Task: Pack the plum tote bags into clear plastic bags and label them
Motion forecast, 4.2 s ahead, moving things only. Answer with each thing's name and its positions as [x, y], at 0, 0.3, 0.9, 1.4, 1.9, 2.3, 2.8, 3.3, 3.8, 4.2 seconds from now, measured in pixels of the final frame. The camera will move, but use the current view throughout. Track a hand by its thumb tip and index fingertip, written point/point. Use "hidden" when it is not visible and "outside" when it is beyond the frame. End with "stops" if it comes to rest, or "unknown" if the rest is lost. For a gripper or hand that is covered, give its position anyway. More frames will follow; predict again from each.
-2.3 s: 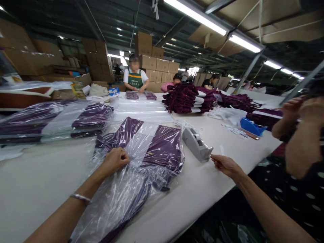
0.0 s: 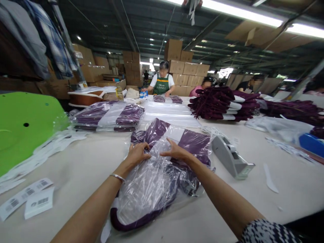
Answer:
strip of clear tape: hidden hidden [257, 158] [269, 177] [150, 157] [150, 150] hidden hidden hidden hidden
left hand: [149, 154]/[149, 149] [149, 154]/[149, 149] [149, 154]/[147, 148] [150, 155]/[149, 149] [150, 155]/[148, 148] [150, 155]/[149, 149] [150, 155]/[149, 148] [147, 154]/[148, 142] [125, 180]/[124, 167] [102, 169]/[106, 159]
right hand: [161, 154]/[168, 137] [236, 149]/[236, 149] [257, 157]/[258, 159] [255, 182]/[266, 189] [154, 167]/[157, 165] [157, 164]/[157, 156] [145, 142]/[147, 131] [145, 141]/[147, 138] [196, 134]/[198, 132] [198, 149]/[203, 151]

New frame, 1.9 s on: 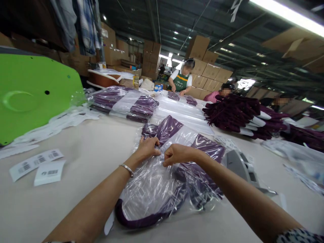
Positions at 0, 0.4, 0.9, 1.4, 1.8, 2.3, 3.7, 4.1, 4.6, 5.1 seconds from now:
plum tote bag bundle in clear plastic bag: [170, 165] [169, 165] [168, 164] [171, 163] [170, 160] [164, 165] [167, 180] [166, 184] [155, 183] [157, 180]
strip of clear tape: [163, 156] [161, 147] hidden hidden hidden hidden hidden hidden hidden hidden
left hand: [159, 153]/[159, 145] [160, 152]/[159, 146] [160, 152]/[159, 145] [157, 151]/[160, 139] [132, 173]/[132, 158] [111, 156]/[116, 145] [215, 214]/[217, 211] [215, 224]/[221, 220] [207, 234]/[214, 231] [208, 228]/[213, 224]
right hand: [165, 167]/[168, 166] [166, 164]/[166, 155] [158, 138]/[161, 126] [157, 137]/[159, 134] [211, 142]/[213, 141] [211, 158]/[215, 162] [214, 210]/[214, 190] [224, 226]/[216, 215] [213, 224]/[218, 229] [216, 223]/[209, 220]

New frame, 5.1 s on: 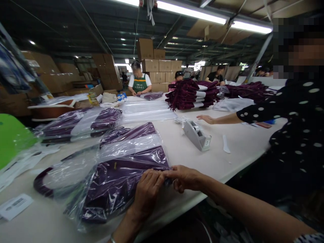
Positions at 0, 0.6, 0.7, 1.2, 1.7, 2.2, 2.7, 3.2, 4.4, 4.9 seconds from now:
plum tote bag bundle in clear plastic bag: [114, 169] [118, 163] [119, 162] [118, 160] [119, 162] [115, 166] [112, 167] [110, 169] [112, 181] [115, 186]
strip of clear tape: hidden hidden hidden hidden [216, 137] [179, 160] [168, 174] [169, 180] hidden hidden
left hand: [160, 179]/[165, 175] [163, 178]/[167, 173] [162, 178]/[167, 173] [161, 179]/[167, 173] [163, 177]/[168, 173] [164, 176]/[167, 172] [164, 177]/[167, 172] [164, 175]/[166, 174] [160, 214]/[162, 220] unknown
right hand: [163, 173]/[165, 175] [168, 172]/[167, 175] [178, 159]/[179, 163] [201, 131]/[203, 134] [212, 141]/[216, 144] [182, 161]/[184, 165] [168, 171]/[174, 181] [169, 185]/[175, 181] [161, 211]/[163, 209] [161, 153]/[163, 150]

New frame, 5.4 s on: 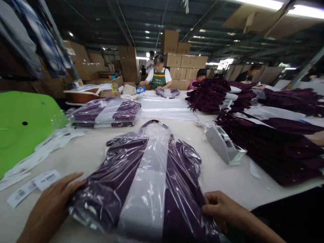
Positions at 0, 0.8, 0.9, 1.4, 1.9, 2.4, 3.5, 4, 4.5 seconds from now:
plum tote bag bundle in clear plastic bag: [149, 179] [147, 154] [149, 156] [150, 151] [150, 151] [150, 153] hidden hidden [146, 153]
right hand: [201, 210]/[207, 210] [167, 202]/[166, 192] [161, 205]/[156, 194] [155, 189]/[155, 191] [151, 198]/[148, 197] [158, 208]/[149, 199] unknown

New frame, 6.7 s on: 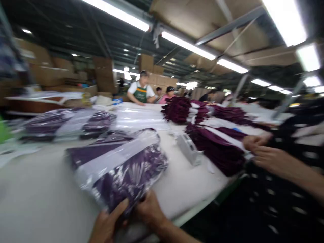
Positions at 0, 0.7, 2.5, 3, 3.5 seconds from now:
plum tote bag bundle in clear plastic bag: [119, 165] [125, 162] [134, 164] [134, 166] [135, 169]
left hand: [133, 194]/[132, 192] [124, 197]/[121, 199] [100, 159]/[96, 153] [93, 167]/[83, 161] [93, 173]/[93, 169]
right hand: [133, 197]/[133, 194] [126, 207]/[120, 201] [125, 216]/[120, 188] unknown

